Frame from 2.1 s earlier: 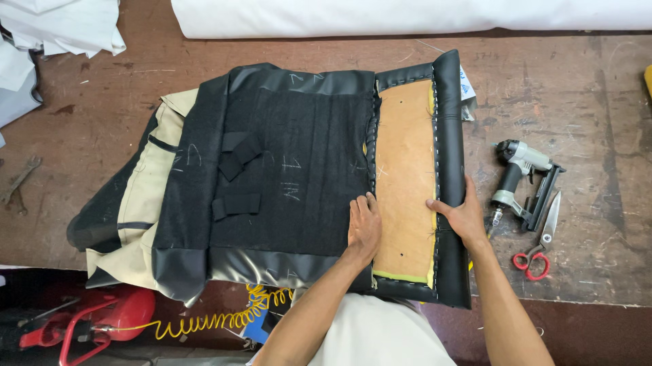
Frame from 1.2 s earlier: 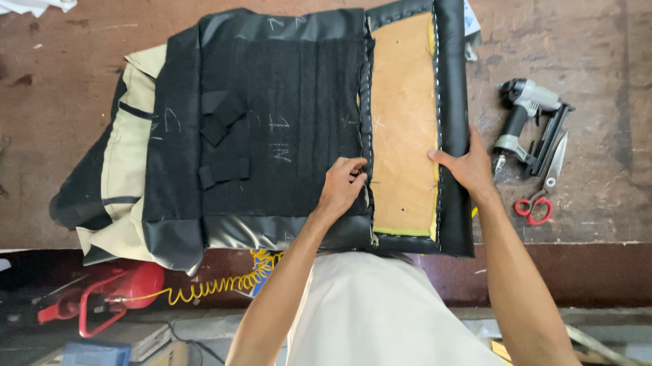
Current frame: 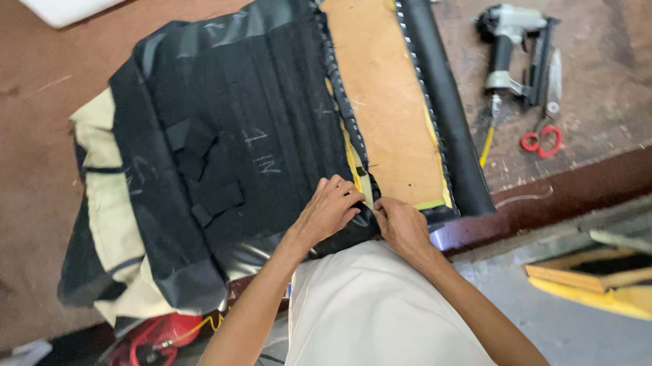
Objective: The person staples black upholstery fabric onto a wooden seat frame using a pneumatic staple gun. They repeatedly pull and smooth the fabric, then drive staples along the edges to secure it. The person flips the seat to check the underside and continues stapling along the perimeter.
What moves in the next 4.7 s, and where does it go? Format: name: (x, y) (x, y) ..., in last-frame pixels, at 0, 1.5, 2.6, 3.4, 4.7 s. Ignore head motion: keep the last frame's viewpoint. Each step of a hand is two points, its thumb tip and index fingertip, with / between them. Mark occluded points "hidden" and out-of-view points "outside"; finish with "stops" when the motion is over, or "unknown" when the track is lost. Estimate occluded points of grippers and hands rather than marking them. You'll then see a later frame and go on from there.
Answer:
pneumatic staple gun: (512, 43) (512, 43) (512, 43) (512, 43) (556, 46)
black upholstery seat cover with beige lining: (219, 158) (218, 164) (214, 162) (210, 166) (206, 171)
left hand: (359, 212)/(365, 197) (366, 162)/(369, 158) (371, 177)/(369, 164) stops
right hand: (376, 214)/(378, 208) (372, 176)/(379, 178) (381, 185)/(377, 170) (385, 182)/(377, 168) (525, 54)/(538, 47)

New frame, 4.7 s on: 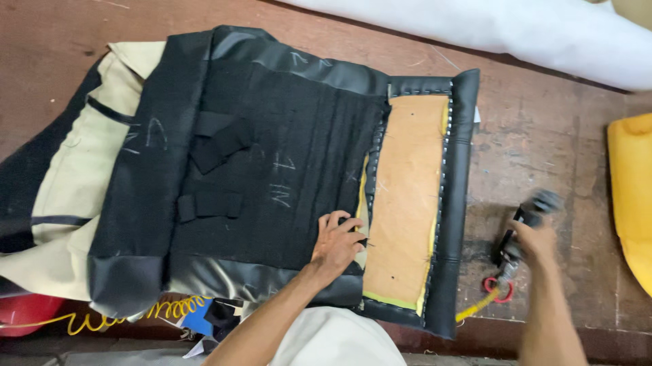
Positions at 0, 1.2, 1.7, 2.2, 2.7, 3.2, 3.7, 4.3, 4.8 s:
pneumatic staple gun: (528, 224) (416, 265) (395, 253) (393, 247) (388, 251) (424, 264) (415, 264) stops
black upholstery seat cover with beige lining: (214, 168) (219, 167) (224, 185) (232, 186) (231, 183) (214, 176) (213, 169) (222, 167) (217, 167)
left hand: (360, 249)/(363, 240) (364, 234)/(368, 224) (365, 243)/(371, 240) (362, 240)/(368, 240) (361, 239)/(368, 237) (353, 249)/(358, 229) (348, 252)/(356, 228) (346, 252)/(354, 224) (348, 251)/(356, 221)
right hand: (505, 217)/(514, 216) (438, 283)/(429, 255) (424, 272)/(413, 250) (422, 266)/(422, 254) (419, 267)/(407, 246) (451, 286)/(436, 253) (440, 286)/(420, 250) stops

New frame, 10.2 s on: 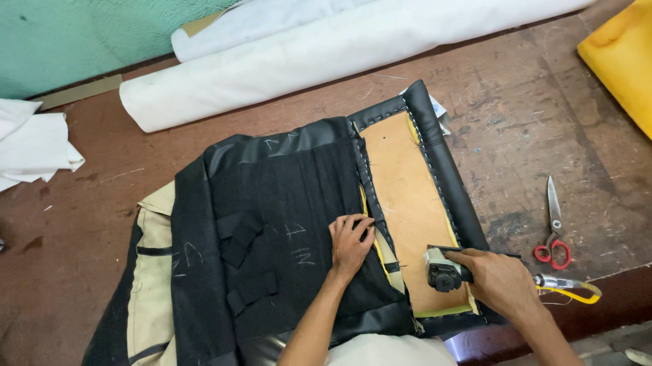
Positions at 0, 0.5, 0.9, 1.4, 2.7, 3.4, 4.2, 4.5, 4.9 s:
left hand: (372, 230)/(371, 220) (373, 230)/(372, 221) (373, 231)/(372, 221) (373, 231)/(372, 222) (374, 230)/(372, 221) (376, 241)/(371, 225) stops

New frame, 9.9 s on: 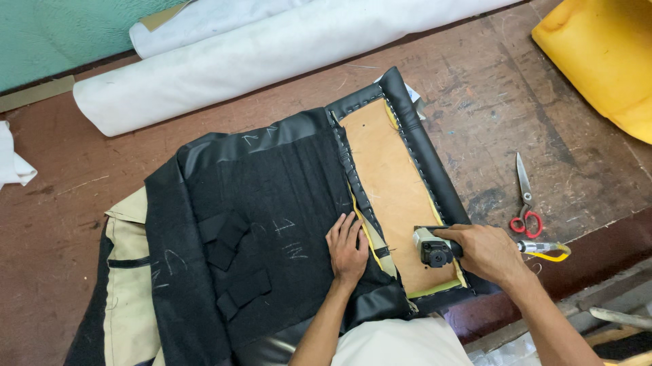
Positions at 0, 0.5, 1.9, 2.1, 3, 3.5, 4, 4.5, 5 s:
pneumatic staple gun: (437, 247) (437, 246) (437, 250) (435, 254) (430, 258) (438, 256) (446, 262) (447, 262) (464, 251)
right hand: (461, 252)/(436, 230) (460, 252)/(434, 230) (464, 253)/(435, 232) (460, 257)/(435, 235) (453, 264)/(430, 239) (462, 258)/(435, 236) (466, 262)/(440, 240) (466, 262)/(440, 241) (484, 257)/(456, 233)

